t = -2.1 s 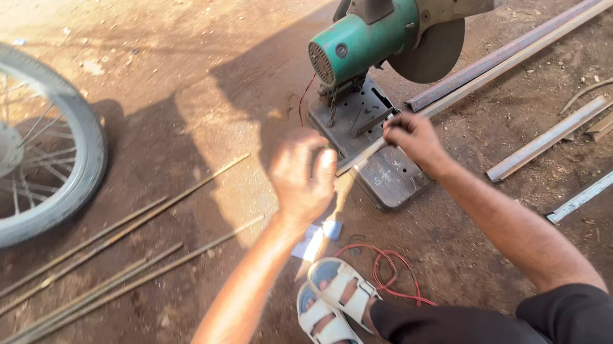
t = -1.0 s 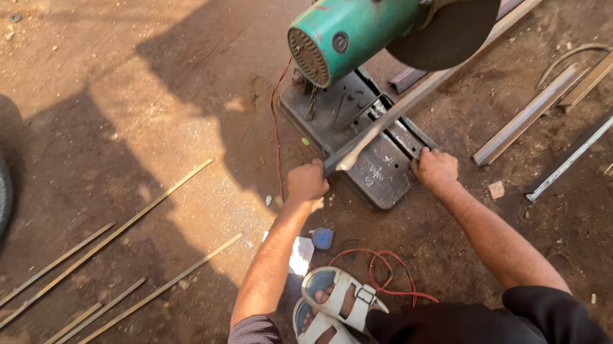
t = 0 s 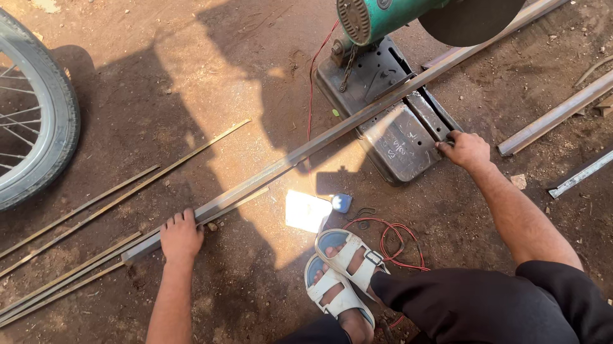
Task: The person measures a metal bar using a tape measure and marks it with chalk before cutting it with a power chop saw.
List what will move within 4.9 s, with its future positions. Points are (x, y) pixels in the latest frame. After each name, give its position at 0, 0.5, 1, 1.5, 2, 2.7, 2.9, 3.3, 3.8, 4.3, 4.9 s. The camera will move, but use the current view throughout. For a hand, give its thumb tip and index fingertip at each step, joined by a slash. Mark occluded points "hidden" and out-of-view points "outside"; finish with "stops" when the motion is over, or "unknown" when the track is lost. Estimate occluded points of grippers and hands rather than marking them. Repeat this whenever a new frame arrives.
long square metal bar: (354, 121) (370, 114) (367, 115) (373, 112) (366, 118) (335, 152) (327, 188) (318, 264) (246, 192) (230, 178) (230, 178)
blue tape measure: (341, 203) (341, 203) (341, 203) (341, 203) (341, 203) (341, 203) (341, 203) (341, 203) (337, 213) (341, 189) (275, 192)
left hand: (199, 227)/(188, 215) (191, 230)/(187, 214) (187, 227)/(184, 214) (193, 225)/(183, 211) (187, 233)/(189, 223) (186, 239)/(172, 217) (202, 254)/(187, 228) (212, 267)/(201, 241) (211, 242)/(204, 224) (219, 227)/(211, 221) (246, 209)/(265, 195)
right hand: (436, 147)/(450, 138) (431, 153)/(443, 147) (428, 155)/(441, 149) (427, 154)/(440, 148) (429, 159)/(441, 150) (422, 162)/(434, 153) (416, 158)/(430, 147) (414, 155)/(433, 144) (328, 217)/(326, 202) (331, 197)/(331, 179) (260, 241)/(231, 222)

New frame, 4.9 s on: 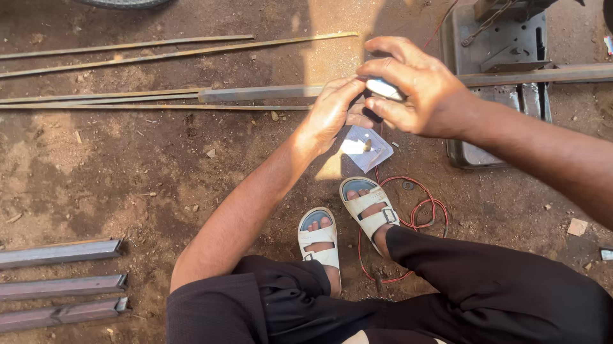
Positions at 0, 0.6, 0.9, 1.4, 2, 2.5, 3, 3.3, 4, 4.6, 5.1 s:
long square metal bar: (460, 80) (460, 80) (460, 80) (460, 80) (460, 80) (412, 52) (414, 65) (411, 71) (351, 88) stops
blue tape measure: (385, 89) (385, 85) (394, 85) (395, 92) (451, 86) (485, 141) (498, 135) (495, 149) (487, 137) (395, 102) (418, 97)
left hand: (364, 81)/(381, 83) (382, 86)/(385, 80) (393, 88)/(398, 80) (392, 88)/(395, 85) (248, 23)/(256, 51) (243, 49)/(244, 63) (254, 59)/(248, 69) (254, 65)/(247, 74) (279, 81)/(269, 71) (324, 94)/(321, 96) (280, 86)/(274, 89)
right hand: (374, 107)/(364, 73) (376, 91)/(381, 28) (374, 100)/(392, 28) (376, 105)/(396, 32) (438, 91)/(446, 89) (475, 135)/(484, 141) (491, 126)/(490, 133) (485, 143)/(487, 148) (475, 132)/(485, 134) (383, 109)/(393, 102) (410, 100)/(420, 97)

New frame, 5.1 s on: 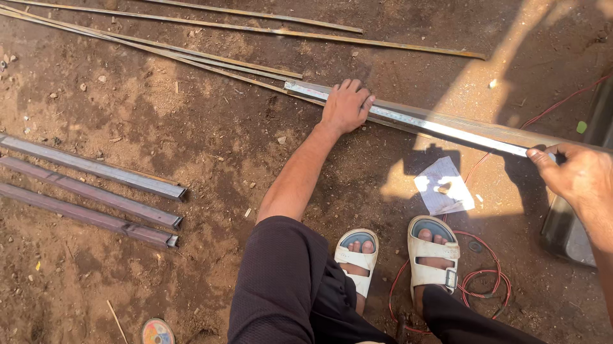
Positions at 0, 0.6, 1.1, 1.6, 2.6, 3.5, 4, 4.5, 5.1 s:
long square metal bar: (450, 121) (450, 121) (450, 121) (557, 142) (425, 134) (433, 134) (426, 133) (415, 130) (415, 130)
blue tape measure: (544, 154) (550, 156) (583, 165) (578, 164) (577, 176) (563, 171) (515, 158) (534, 160) (534, 165)
small white chalk piece: (479, 198) (479, 198) (479, 198) (479, 198) (479, 198) (479, 198) (479, 198) (479, 198) (462, 183)
left hand: (372, 97)/(364, 97) (373, 100)/(367, 95) (521, 128)/(514, 111) (550, 134)/(519, 141) (306, 84)/(292, 89) (516, 134)/(487, 143) (371, 103)/(354, 108) (367, 105)/(357, 109) (438, 193)/(457, 185)
right hand: (531, 153)/(547, 151) (528, 155)/(546, 153) (564, 156)/(583, 158) (564, 155)/(581, 156) (555, 171)/(574, 173) (544, 161)/(566, 161) (494, 154)/(506, 155) (517, 153)/(534, 154) (516, 158)/(531, 166)

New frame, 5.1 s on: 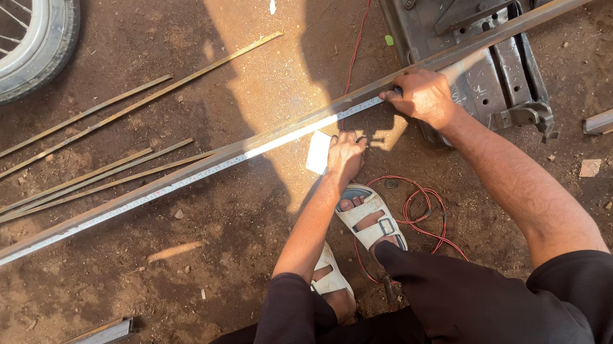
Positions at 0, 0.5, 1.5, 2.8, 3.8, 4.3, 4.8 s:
long square metal bar: (297, 124) (297, 124) (217, 157) (203, 164) (258, 138) (209, 163) (196, 171)
blue tape measure: (397, 92) (396, 90) (388, 85) (342, 112) (448, 70) (374, 95) (375, 96)
small white chalk piece: (362, 140) (363, 138) (169, 160) (160, 164) (245, 117) (203, 135) (211, 140)
left hand: (355, 156)/(364, 139) (358, 152)/(363, 143) (181, 154)/(176, 153) (175, 161)/(169, 158) (255, 119)/(251, 114) (221, 130)/(216, 126) (229, 132)/(226, 128)
right hand: (379, 97)/(397, 92) (380, 95)/(394, 89) (376, 88)/(391, 81) (333, 115)/(338, 106) (435, 72)/(449, 62) (364, 99)/(374, 93) (363, 100)/(374, 92)

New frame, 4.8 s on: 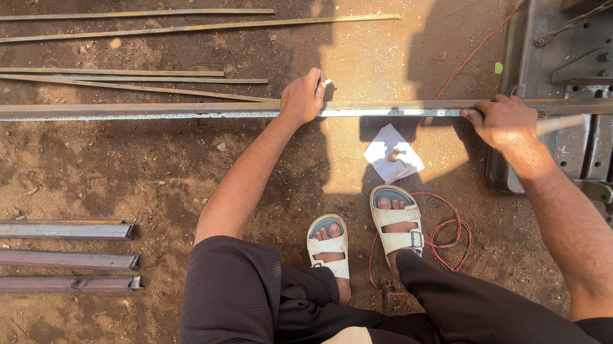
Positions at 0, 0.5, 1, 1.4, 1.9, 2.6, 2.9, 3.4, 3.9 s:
long square metal bar: (326, 106) (360, 102) stops
small white chalk piece: (327, 83) (342, 98) (336, 96) (336, 96) (358, 105) (359, 106) (358, 106) (333, 93) (280, 96)
left hand: (322, 85)/(321, 79) (336, 99)/(337, 96) (334, 98)/(340, 96) (335, 98)/(340, 96) (354, 108)/(359, 104) (356, 108)/(359, 105) (356, 109)/(359, 106) (331, 96)/(336, 94) (281, 100)/(282, 94)

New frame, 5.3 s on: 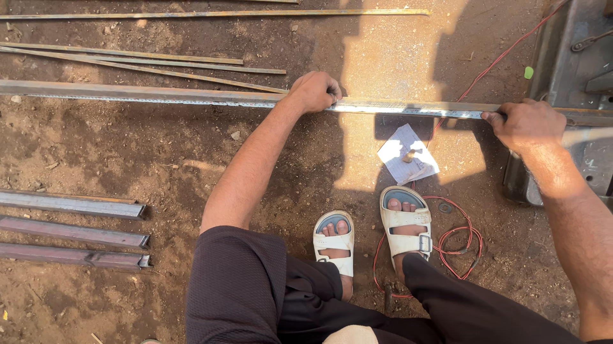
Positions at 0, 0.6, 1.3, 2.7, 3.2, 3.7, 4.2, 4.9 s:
blue tape measure: (500, 116) (498, 115) (498, 116) (497, 118) (500, 116) (500, 116) (501, 115) (519, 117)
right hand: (484, 116)/(500, 116) (484, 116)/(498, 115) (484, 115)/(498, 114) (482, 118)/(497, 115) (484, 116)/(498, 114) (485, 114)/(499, 112) (484, 115)/(499, 113) (502, 114)/(517, 115)

